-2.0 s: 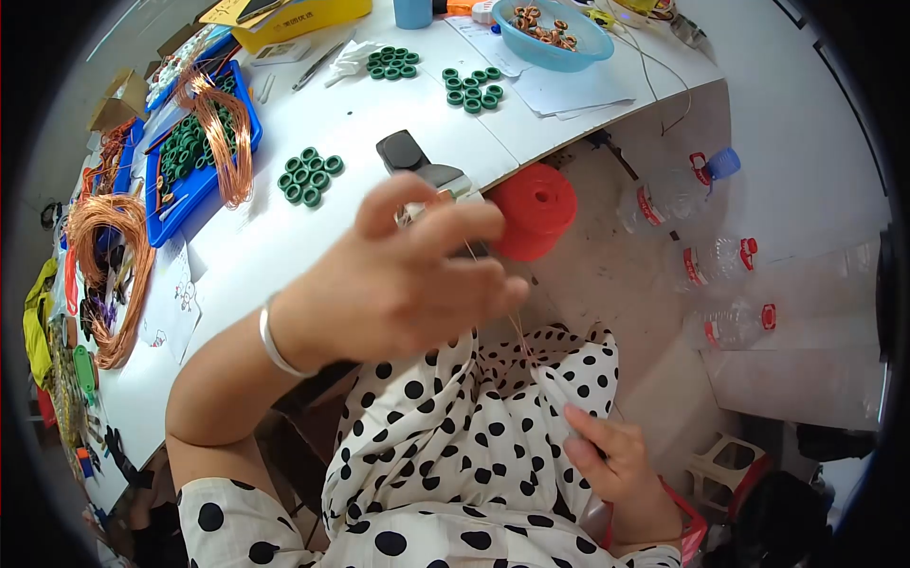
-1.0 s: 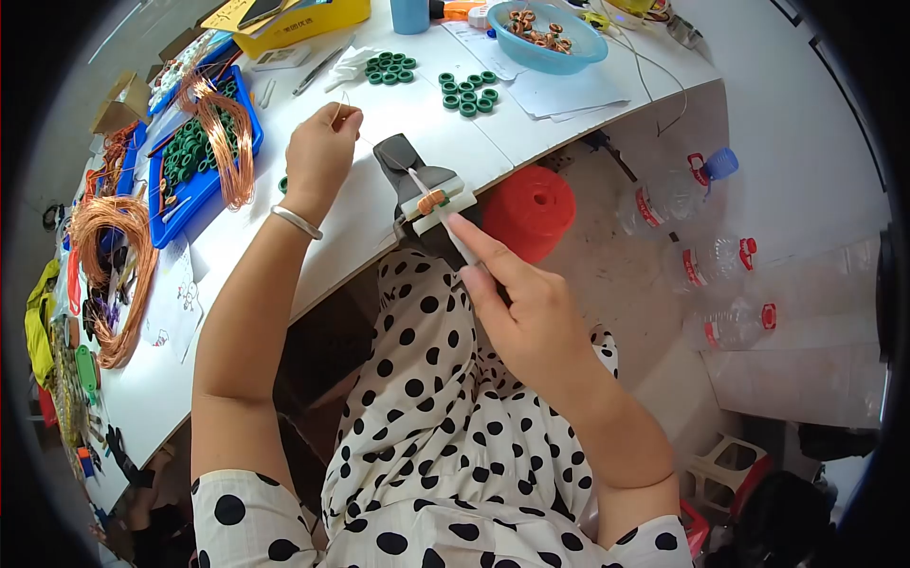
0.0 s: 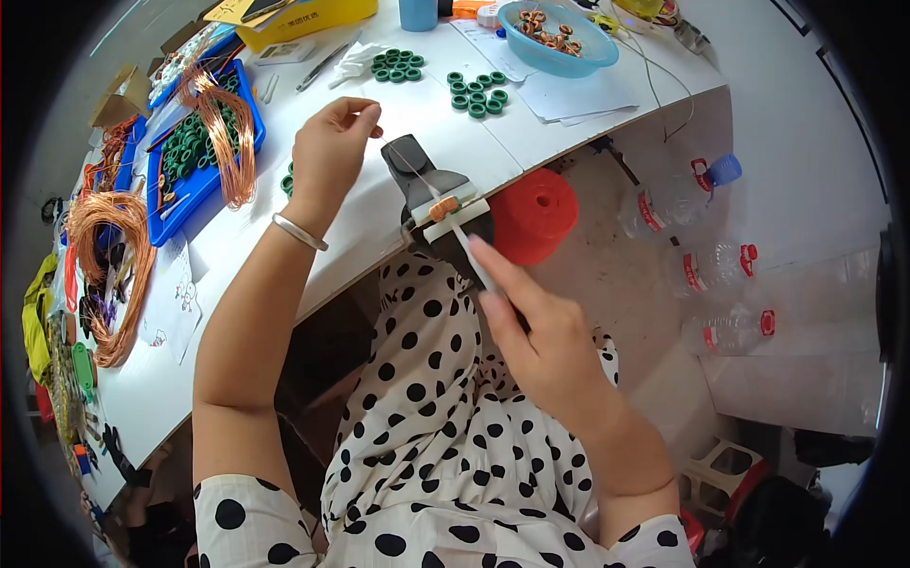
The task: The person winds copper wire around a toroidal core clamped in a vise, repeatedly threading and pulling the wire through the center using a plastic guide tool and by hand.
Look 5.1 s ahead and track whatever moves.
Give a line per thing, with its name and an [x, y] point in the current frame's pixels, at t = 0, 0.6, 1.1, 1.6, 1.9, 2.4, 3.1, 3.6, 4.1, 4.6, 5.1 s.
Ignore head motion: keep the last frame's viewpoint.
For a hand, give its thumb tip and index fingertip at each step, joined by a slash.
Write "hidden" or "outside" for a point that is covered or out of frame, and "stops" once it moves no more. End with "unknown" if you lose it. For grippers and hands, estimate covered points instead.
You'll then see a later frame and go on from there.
white hook tool with dark handle: [485, 278] [520, 344] [512, 330] [527, 366] [476, 265] [543, 403] [538, 418] [481, 277] [527, 360] [512, 331] [472, 270]
copper wire strand: [405, 160] [400, 138] [426, 165] [406, 158] [415, 153] [460, 281] [504, 306] [424, 169] [472, 250] [462, 238] [418, 167]
left hand: [379, 111]/[377, 110] [340, 58]/[352, 52] [419, 123]/[418, 111] [385, 124]/[390, 108] [406, 116]/[400, 112] [432, 226]/[442, 204] [471, 244]/[495, 223] [425, 141]/[423, 121] [440, 163]/[447, 135] [431, 147]/[429, 136] [420, 151]/[417, 141]
right hand: [493, 301]/[482, 240] [523, 368]/[514, 341] [524, 346]/[503, 329] [537, 383]/[519, 350] [485, 278]/[469, 249] [554, 419]/[536, 388] [560, 411]/[541, 384] [497, 284]/[474, 259] [540, 370]/[517, 341] [529, 347]/[507, 318] [485, 289]/[464, 262]

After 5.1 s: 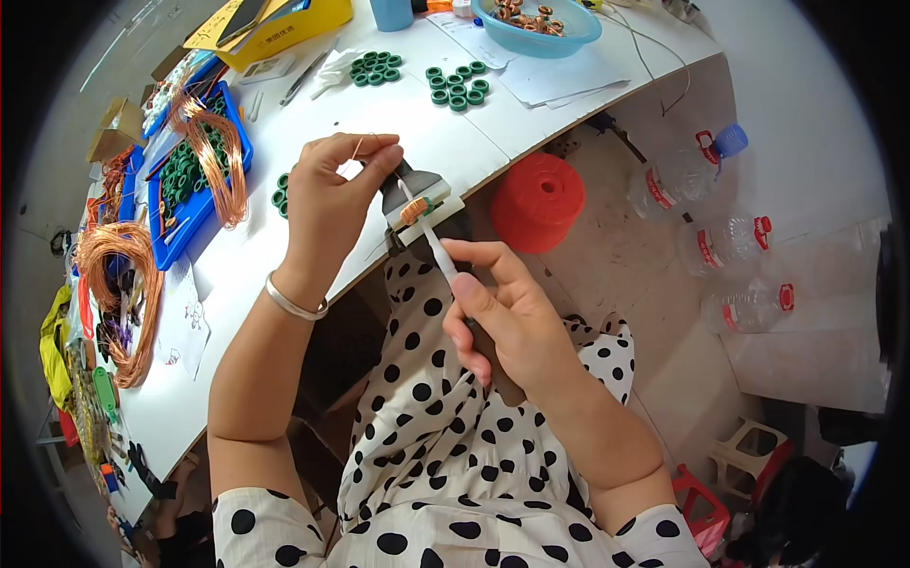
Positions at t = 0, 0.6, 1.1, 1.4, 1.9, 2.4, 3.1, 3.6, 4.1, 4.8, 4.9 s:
white hook tool with dark handle: [449, 270] [459, 280] [467, 300] [496, 334] [449, 272] [515, 358] [446, 437] [615, 279] hidden [649, 397] [642, 384]
green toroidal core with copper windings: [417, 210] [417, 210] [417, 210] [417, 210] [417, 210] [418, 208] [421, 206] [415, 207] [431, 306] [431, 367] [392, 319]
copper wire strand: [392, 170] [393, 175] [394, 175] [434, 245] [400, 169] [423, 186] [436, 214] [444, 232] [498, 278] [501, 345] [476, 285]
left hand: [392, 154]/[388, 143] [390, 156]/[385, 143] [390, 143]/[387, 133] [415, 167]/[411, 147] [397, 156]/[390, 146] [441, 201]/[436, 175] [433, 217]/[417, 209] [425, 218]/[408, 216] [424, 304]/[421, 289] [423, 387]/[426, 351] [388, 332]/[392, 303]
right hand: [463, 289]/[443, 263] [473, 291]/[452, 265] [469, 303]/[452, 276] [509, 345]/[486, 313] [461, 275]/[438, 251] [533, 370]/[505, 341] [466, 386]/[454, 378] [579, 301]/[565, 305] unknown

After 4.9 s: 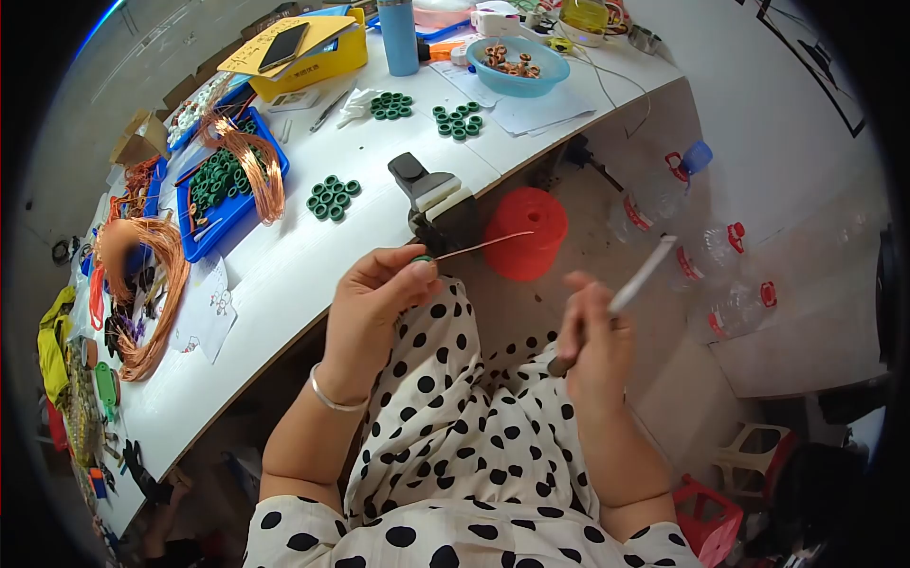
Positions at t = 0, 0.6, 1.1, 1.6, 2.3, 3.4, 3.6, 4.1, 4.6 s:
white hook tool with dark handle: [617, 304] [419, 335] [470, 349] [537, 267] [468, 277] [499, 292] [521, 304] [505, 347] [485, 367]
green toroidal core with copper windings: [424, 264] [386, 282] [395, 248] [444, 189] [446, 190] [438, 195] stops
copper wire strand: [483, 244] [446, 256] [456, 223] [487, 195] hidden [402, 240] [418, 237] stops
long copper wire strand: hidden hidden hidden hidden hidden hidden hidden [268, 222] [424, 361]
left hand: [422, 269]/[423, 252] [376, 288]/[388, 273] [387, 258]/[399, 239] [431, 204]/[437, 182] [435, 201]/[444, 180] [410, 238]/[410, 223] [369, 245]/[366, 232] [270, 227]/[270, 232] [396, 354]/[393, 355]
right hand: [595, 287]/[569, 275] [408, 337]/[414, 335] [442, 349]/[450, 352] [511, 277]/[482, 250] [484, 315]/[462, 285] [497, 300]/[480, 275] [500, 312]/[484, 289] [484, 353]/[470, 347] [450, 372]/[445, 365]

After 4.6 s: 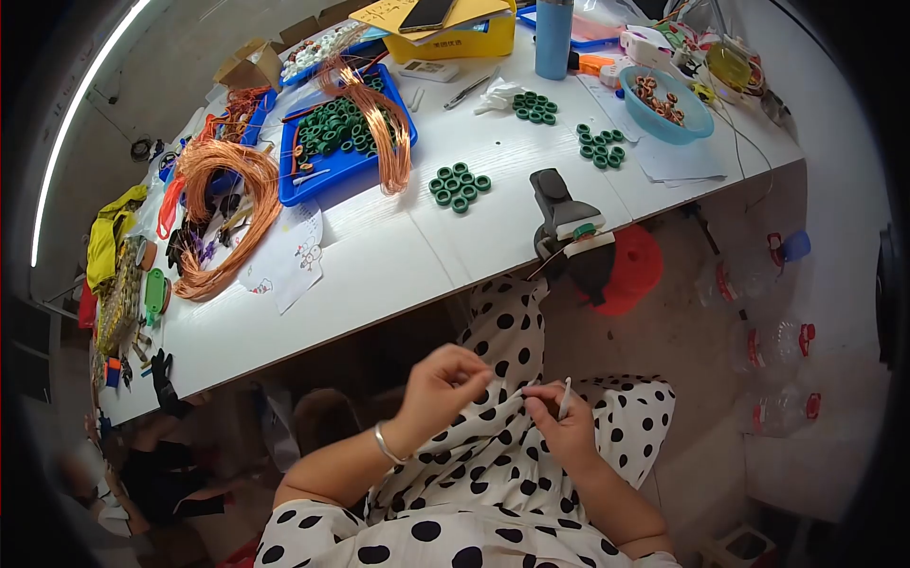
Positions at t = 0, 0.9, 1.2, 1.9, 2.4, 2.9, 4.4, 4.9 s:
white hook tool with dark handle: [563, 408] [633, 482] [692, 515] [698, 411] [657, 375] [699, 506] [627, 304] [640, 301]
long copper wire strand: [509, 385] [510, 325] [528, 360] [753, 240] [605, 192] [459, 288] [547, 245] [584, 192]
left hand: [485, 371]/[481, 370] [519, 344]/[551, 324] [566, 414]/[588, 405] unknown
right hand: [529, 403]/[526, 393] [605, 487]/[605, 491] [673, 510]/[671, 515] [665, 408]/[655, 415] [621, 376]/[607, 382] [673, 516]/[671, 515] [578, 298]/[556, 301] [590, 294]/[577, 302]

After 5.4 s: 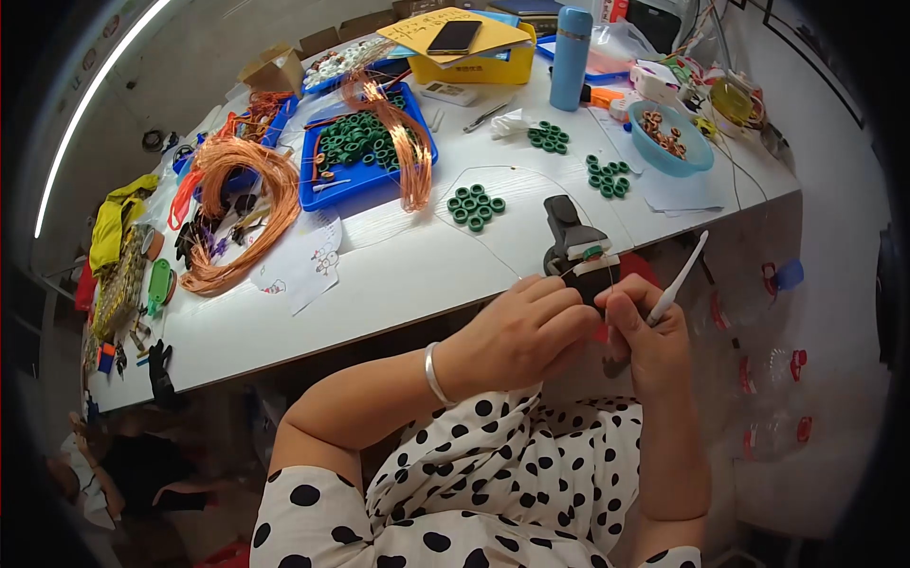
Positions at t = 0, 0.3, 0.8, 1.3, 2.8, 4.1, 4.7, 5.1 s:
white hook tool with dark handle: [660, 308] [642, 294] [615, 309] [694, 503] [676, 173] [664, 313] [697, 381] [611, 392]
long copper wire strand: [555, 185] [563, 182] [586, 240] [598, 317] [644, 183] [684, 278] [646, 339] [641, 311]
left hand: [577, 328]/[585, 320] [580, 251]/[584, 243] [578, 255]/[580, 252] [577, 256]/[579, 253] [600, 238]/[606, 235] [597, 240]/[603, 247] [580, 244]/[594, 247] [592, 260]/[600, 253]
right hand: [618, 287]/[603, 303] [651, 298]/[627, 305] [619, 326]/[613, 334] [689, 497]/[690, 500] [658, 165]/[641, 177] [648, 303]/[635, 308] [683, 372]/[673, 370] [613, 402]/[607, 398]

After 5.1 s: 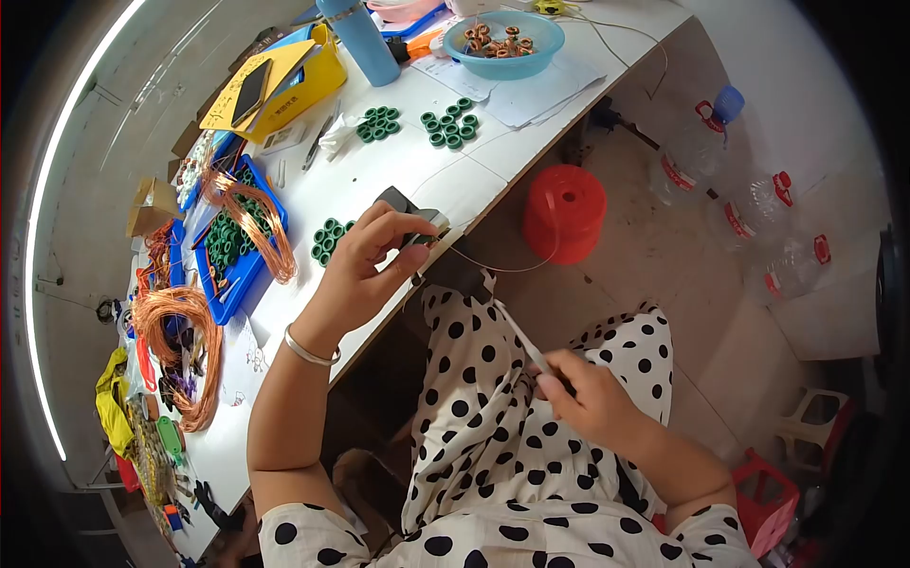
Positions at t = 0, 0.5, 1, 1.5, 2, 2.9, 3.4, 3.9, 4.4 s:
white hook tool with dark handle: [542, 364] [497, 330] [686, 403] [746, 425] [479, 303] [612, 417] [706, 440] [629, 390] [486, 367]
long copper wire strand: [519, 270] [501, 292] [523, 321] [539, 286] [382, 216] [514, 318] [548, 270] [488, 274] [533, 279]
left hand: [425, 251]/[433, 236] [427, 254]/[434, 235] [447, 291]/[469, 270] [538, 214]/[553, 195] [353, 186]/[344, 189] [419, 233]/[430, 229] [532, 311]/[554, 286] [388, 94]/[379, 98] [383, 99]/[377, 104]
right hand: [547, 375]/[543, 369] [512, 342]/[493, 364] [630, 456]/[618, 456] [728, 430]/[733, 418] [488, 325]/[469, 278] [618, 442]/[611, 408] [696, 446]/[699, 431] [633, 382]/[615, 363] [503, 357]/[491, 336]

